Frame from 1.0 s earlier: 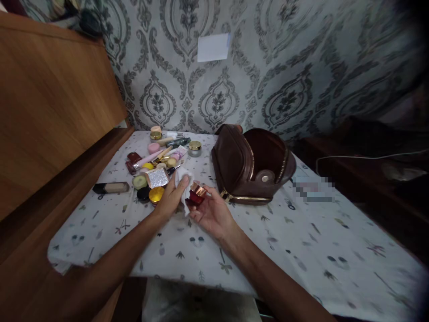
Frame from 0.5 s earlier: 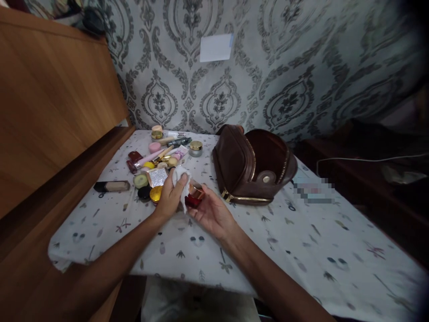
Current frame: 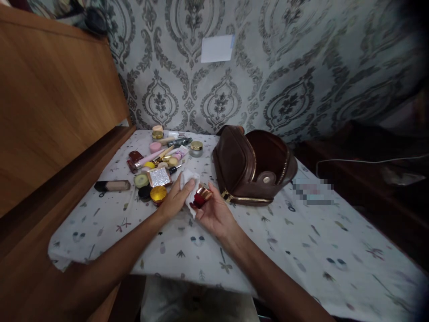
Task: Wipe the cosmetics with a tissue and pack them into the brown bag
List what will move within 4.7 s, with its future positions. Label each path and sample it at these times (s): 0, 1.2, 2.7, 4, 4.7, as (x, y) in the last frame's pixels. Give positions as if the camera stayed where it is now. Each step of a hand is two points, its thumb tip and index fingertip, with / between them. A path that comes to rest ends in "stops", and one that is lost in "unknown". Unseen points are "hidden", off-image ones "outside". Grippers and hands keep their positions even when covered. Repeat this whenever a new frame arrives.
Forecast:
red jar with copper lid: (201, 197) (198, 210) (197, 188) (201, 186) (195, 198)
left hand: (194, 178)/(195, 171) (194, 178)/(202, 186) (189, 184)/(196, 174) (190, 179)/(192, 171) (193, 182)/(197, 184)
right hand: (204, 180)/(197, 186) (200, 190)/(198, 190) (204, 181)/(200, 180) (206, 186)/(206, 178) (185, 205)/(201, 173)

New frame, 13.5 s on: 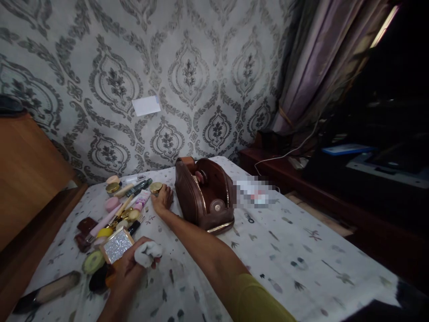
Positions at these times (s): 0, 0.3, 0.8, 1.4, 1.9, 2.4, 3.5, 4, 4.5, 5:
white tissue: (147, 253) (145, 245) (134, 230) (165, 231) (152, 236) (158, 234) (151, 242) (158, 241) (148, 234) (156, 237)
frosted jar with gold lid: (156, 190) (157, 193) (159, 216) (173, 238) (165, 233) (168, 227) (165, 230) (154, 263) (163, 232) (165, 225)
left hand: (152, 253)/(157, 254) (150, 245)/(153, 245) (139, 236)/(133, 220) (165, 227)/(169, 220) (147, 223)/(157, 224) (157, 233)/(160, 218) (156, 233)/(158, 230) (153, 237)/(153, 243) (149, 232)/(153, 228) (149, 239)/(156, 234)
right hand: (154, 195)/(160, 188) (152, 198)/(159, 191) (152, 226)/(158, 210) (166, 248)/(165, 228) (157, 248)/(162, 221) (165, 232)/(165, 222) (168, 234)/(168, 222) (158, 263)/(156, 251) (167, 235)/(167, 229) (170, 230)/(172, 223)

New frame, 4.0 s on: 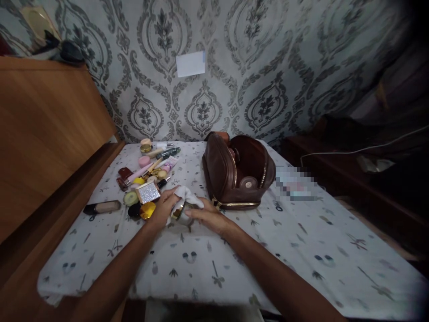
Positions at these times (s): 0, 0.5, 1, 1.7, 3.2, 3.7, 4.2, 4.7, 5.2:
white tissue: (186, 197) (178, 189) (185, 193) (187, 194) (192, 192) (184, 192) (184, 195) (180, 198) (175, 201)
frosted jar with gold lid: (182, 211) (192, 192) (193, 187) (198, 189) (201, 190) (198, 192) (196, 192) (184, 198) (185, 198)
left hand: (182, 192)/(181, 197) (179, 188)/(183, 186) (179, 193)/(185, 190) (183, 197)/(190, 189) (185, 198)/(192, 186) (185, 193)/(188, 193) (188, 194)/(190, 197) unknown
right hand: (185, 212)/(182, 204) (195, 194)/(194, 190) (198, 191)/(199, 187) (198, 189)/(197, 185) (198, 188)/(198, 185) (202, 186)/(198, 183) (201, 189)/(195, 183) (184, 211)/(187, 187) (184, 209)/(184, 188)

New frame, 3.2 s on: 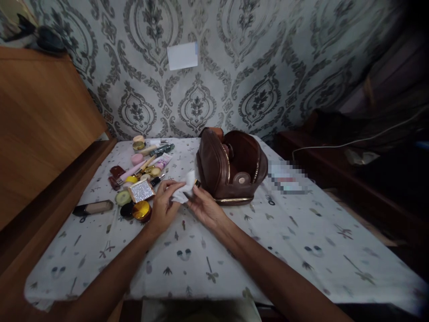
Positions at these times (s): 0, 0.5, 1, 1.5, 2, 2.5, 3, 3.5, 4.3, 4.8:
white tissue: (185, 189) (177, 189) (178, 192) (173, 196) (168, 199) (171, 203) (169, 186) (164, 191) (174, 194) (176, 198)
frosted jar with gold lid: (194, 187) (191, 189) (189, 189) (177, 195) (178, 196) (181, 187) (183, 185) (199, 174) (223, 151) (222, 153)
left hand: (178, 195)/(185, 183) (178, 191)/(182, 191) (181, 192)/(183, 194) unknown
right hand: (191, 185)/(191, 182) (195, 183)/(191, 180) (194, 186)/(188, 180) (178, 209)/(180, 184) (177, 206)/(177, 186) (179, 202)/(185, 181) (186, 193)/(191, 177) (219, 176)/(209, 164) (229, 160)/(223, 149) (226, 161)/(221, 151)

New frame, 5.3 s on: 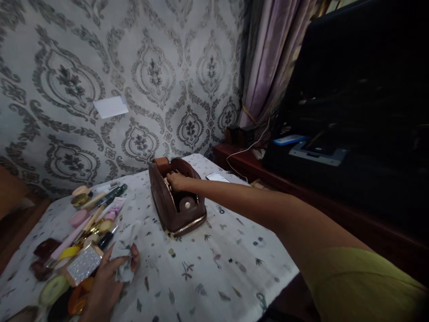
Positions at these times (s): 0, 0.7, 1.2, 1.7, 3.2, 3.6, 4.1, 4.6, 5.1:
white tissue: (124, 256) (132, 251) (132, 246) (133, 245) (81, 234) (145, 239) (128, 256) (126, 238) (110, 247)
frosted jar with gold lid: (168, 182) (174, 188) stops
square silver glitter compact: (83, 265) (83, 265) (83, 265) (83, 265) (106, 243) (118, 245) (137, 247) (137, 240) (130, 246)
left hand: (135, 255)/(130, 249) (134, 257)/(134, 247) (133, 260)/(138, 248) (130, 263)/(136, 253) (79, 250)/(77, 221) (139, 254)/(146, 235) (133, 247)/(138, 251) (129, 228)/(124, 229) (114, 228)/(118, 228)

